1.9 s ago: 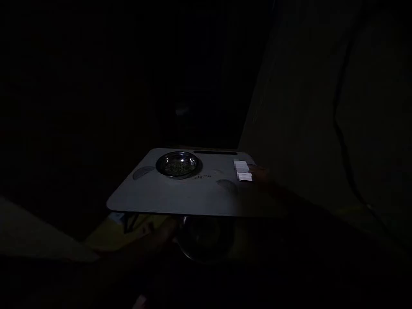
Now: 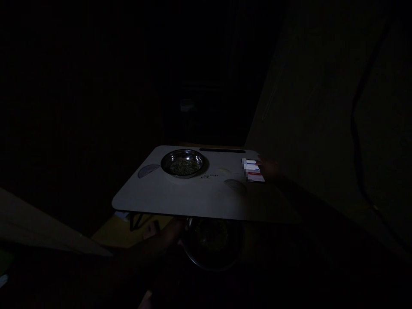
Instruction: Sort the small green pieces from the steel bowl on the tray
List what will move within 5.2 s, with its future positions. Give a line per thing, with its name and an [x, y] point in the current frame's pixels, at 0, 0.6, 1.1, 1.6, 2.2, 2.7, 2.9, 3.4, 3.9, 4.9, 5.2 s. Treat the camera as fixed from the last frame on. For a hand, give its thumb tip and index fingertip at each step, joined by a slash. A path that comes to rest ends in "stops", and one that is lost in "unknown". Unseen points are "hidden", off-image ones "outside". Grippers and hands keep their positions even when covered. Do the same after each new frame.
translucent semicircular plastic scraper: [236, 186] [236, 186] [233, 183] [231, 183] [223, 184] [218, 180] [221, 177] [214, 176] [208, 176] [203, 180] [204, 185]
left hand: [187, 230]/[189, 227] [187, 229]/[190, 225] [188, 227]/[190, 226] [187, 230]/[191, 225] [188, 229]/[191, 224] [185, 229]/[188, 225] [184, 229]/[187, 223] [182, 229]/[184, 225] [179, 228]/[181, 226] [178, 229]/[180, 228] [179, 228]/[181, 225]
right hand: [260, 168]/[257, 156] [263, 170]/[258, 162] [233, 187]/[237, 178] [232, 190]/[238, 183] [229, 185]/[224, 184] [221, 180]/[220, 182] [224, 177]/[223, 178] [217, 176]/[217, 177] [213, 177]/[212, 177] [206, 181]/[203, 180] [208, 183]/[205, 185]

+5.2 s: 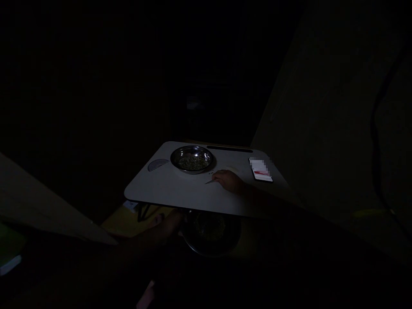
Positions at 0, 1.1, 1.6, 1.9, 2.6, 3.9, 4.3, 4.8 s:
translucent semicircular plastic scraper: [210, 181] [210, 189] [213, 184] [217, 180] [227, 176] [230, 175] [235, 172] [234, 180]
right hand: [215, 180]/[212, 181] [215, 191]/[210, 188] [217, 186]/[214, 185] [221, 182]/[219, 182] [232, 178]/[229, 178] [233, 173]/[232, 176] [239, 173]/[237, 173] [242, 184]/[235, 182]

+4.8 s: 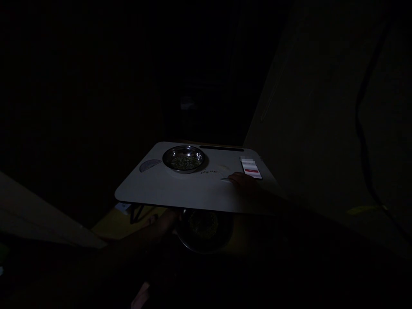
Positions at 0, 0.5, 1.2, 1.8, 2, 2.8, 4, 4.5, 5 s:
translucent semicircular plastic scraper: [226, 179] [224, 173] [220, 167] [232, 165] [232, 170] [222, 171] [221, 173] stops
right hand: [234, 182]/[227, 180] [229, 175]/[225, 174] [222, 168]/[221, 168] [235, 164]/[233, 165] [236, 169]/[234, 169] [226, 172]/[223, 172] [224, 173]/[222, 173] [226, 173]/[223, 172] [226, 176]/[221, 176]

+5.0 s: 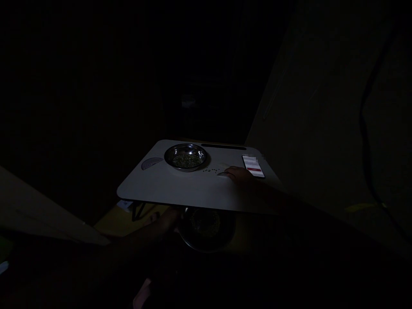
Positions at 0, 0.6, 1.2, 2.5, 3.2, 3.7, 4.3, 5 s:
translucent semicircular plastic scraper: [223, 174] [220, 174] [226, 167] [227, 166] [225, 167] [225, 169] [224, 166] [223, 166]
right hand: [227, 174]/[222, 174] [224, 176]/[220, 174] [229, 169]/[228, 169] [230, 167]/[230, 168] [229, 168]/[228, 168] [230, 171]/[228, 170] [228, 168]/[227, 167] [227, 168]/[225, 167]

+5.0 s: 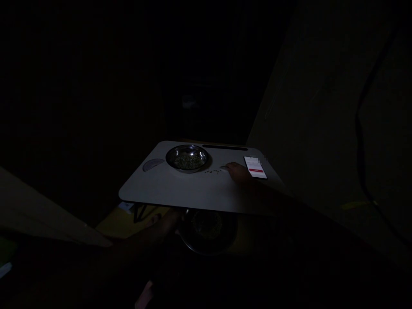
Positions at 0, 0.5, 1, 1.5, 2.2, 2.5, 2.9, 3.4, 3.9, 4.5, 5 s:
translucent semicircular plastic scraper: [224, 167] [222, 170] [222, 172] [217, 176] [212, 195] [210, 202] [207, 211] [219, 185] [218, 179] [222, 171] [222, 171]
right hand: [228, 169]/[226, 168] [226, 171]/[224, 170] [227, 174]/[223, 172] [222, 179]/[217, 178] [219, 198]/[215, 198] [217, 206]/[213, 205] [214, 217]/[210, 215] [225, 187]/[222, 186] [225, 183]/[221, 182] [227, 174]/[224, 173] [227, 174]/[224, 173]

